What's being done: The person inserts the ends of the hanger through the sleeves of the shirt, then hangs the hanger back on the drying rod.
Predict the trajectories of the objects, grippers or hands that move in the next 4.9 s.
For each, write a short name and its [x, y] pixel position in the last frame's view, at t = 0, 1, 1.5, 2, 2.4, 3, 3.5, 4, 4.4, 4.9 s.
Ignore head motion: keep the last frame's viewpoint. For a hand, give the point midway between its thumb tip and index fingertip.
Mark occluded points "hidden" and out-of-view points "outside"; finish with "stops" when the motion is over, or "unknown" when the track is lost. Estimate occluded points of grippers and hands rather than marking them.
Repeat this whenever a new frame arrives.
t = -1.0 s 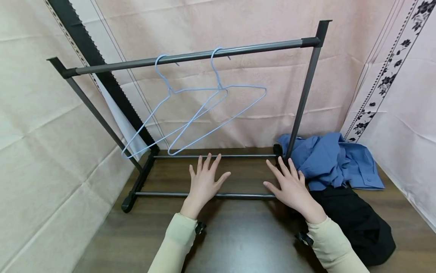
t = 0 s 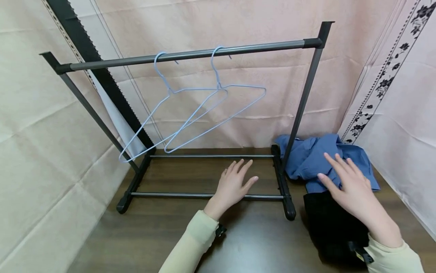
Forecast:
black shirt: [341, 230] [341, 230] [341, 230] [352, 230] [349, 232] [344, 236] [340, 235] [333, 229] [319, 224] [295, 210]
left hand: [253, 168] [289, 193] [302, 202] [318, 211] [320, 211] [320, 213] [318, 211] [311, 202] [299, 197] [278, 189]

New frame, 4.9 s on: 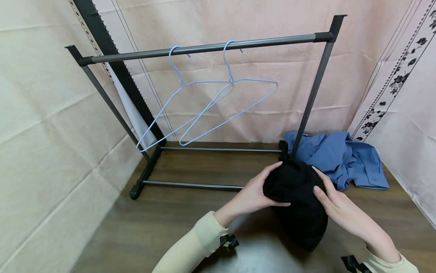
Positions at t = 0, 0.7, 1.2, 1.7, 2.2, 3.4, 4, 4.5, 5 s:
black shirt: [298, 201] [261, 188] [259, 192] [258, 193] [257, 193] [257, 196] [254, 185] [251, 179] [249, 195]
left hand: [283, 182] [254, 180] [252, 187] [240, 177] [239, 176] [240, 193] [234, 175] [228, 167] [224, 178]
right hand: [311, 177] [276, 176] [272, 183] [280, 172] [269, 178] [269, 195] [272, 185] [282, 179] [285, 188]

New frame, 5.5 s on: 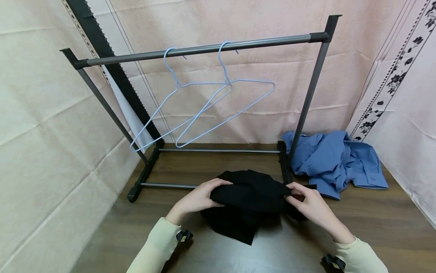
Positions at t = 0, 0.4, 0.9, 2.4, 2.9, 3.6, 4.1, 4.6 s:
black shirt: [249, 202] [250, 206] [251, 208] [264, 175] [260, 201] [260, 208] [264, 208] [262, 216]
left hand: [228, 195] [224, 194] [225, 195] [206, 153] [215, 184] [220, 184] [237, 204] [235, 220]
right hand: [284, 194] [292, 181] [278, 193] [304, 167] [289, 197] [295, 187] [296, 189] [297, 202]

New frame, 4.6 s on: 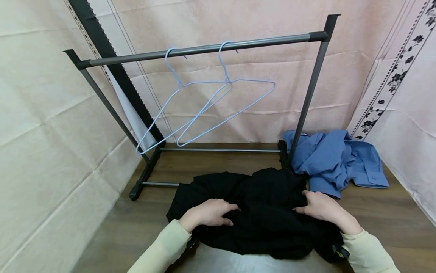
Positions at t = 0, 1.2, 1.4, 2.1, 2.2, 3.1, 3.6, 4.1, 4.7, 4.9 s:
black shirt: [262, 214] [261, 194] [256, 186] [246, 164] [246, 168] [252, 194] [252, 195] [252, 195] [249, 196] [247, 191]
left hand: [235, 218] [206, 180] [199, 173] [182, 156] [186, 161] [200, 171] [223, 178] [220, 190] [216, 181] [209, 170]
right hand: [297, 201] [301, 180] [304, 176] [307, 165] [300, 170] [290, 179] [280, 185] [278, 191] [277, 188] [278, 183]

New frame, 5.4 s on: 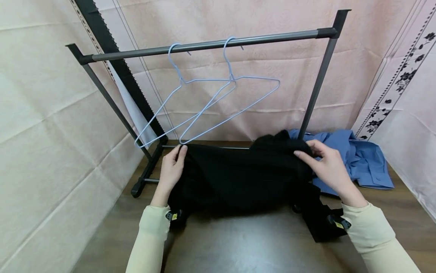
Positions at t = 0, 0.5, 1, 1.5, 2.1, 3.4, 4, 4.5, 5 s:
black shirt: [245, 177] [241, 172] [247, 201] [250, 206] [252, 196] [249, 191] [255, 176] [278, 160] [278, 170]
left hand: [184, 152] [172, 152] [194, 180] [208, 195] [261, 222] [270, 220] [241, 156] [244, 110] [229, 112]
right hand: [296, 151] [305, 138] [298, 197] [298, 209] [300, 165] [290, 166] [317, 134] unknown

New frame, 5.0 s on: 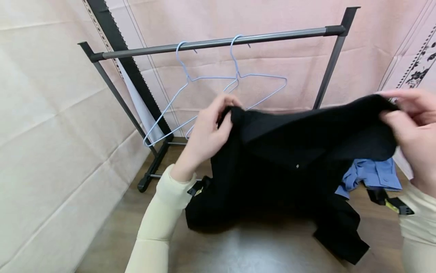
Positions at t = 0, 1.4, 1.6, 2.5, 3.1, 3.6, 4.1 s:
black shirt: [283, 167] [252, 213] [252, 212] [253, 209] [256, 194] [254, 193] [250, 199]
left hand: [235, 109] [221, 168] [228, 176] [226, 175] [219, 159] [216, 158] [224, 162]
right hand: [373, 106] [270, 172] [267, 176] [269, 178] [277, 155] [274, 154] [256, 162]

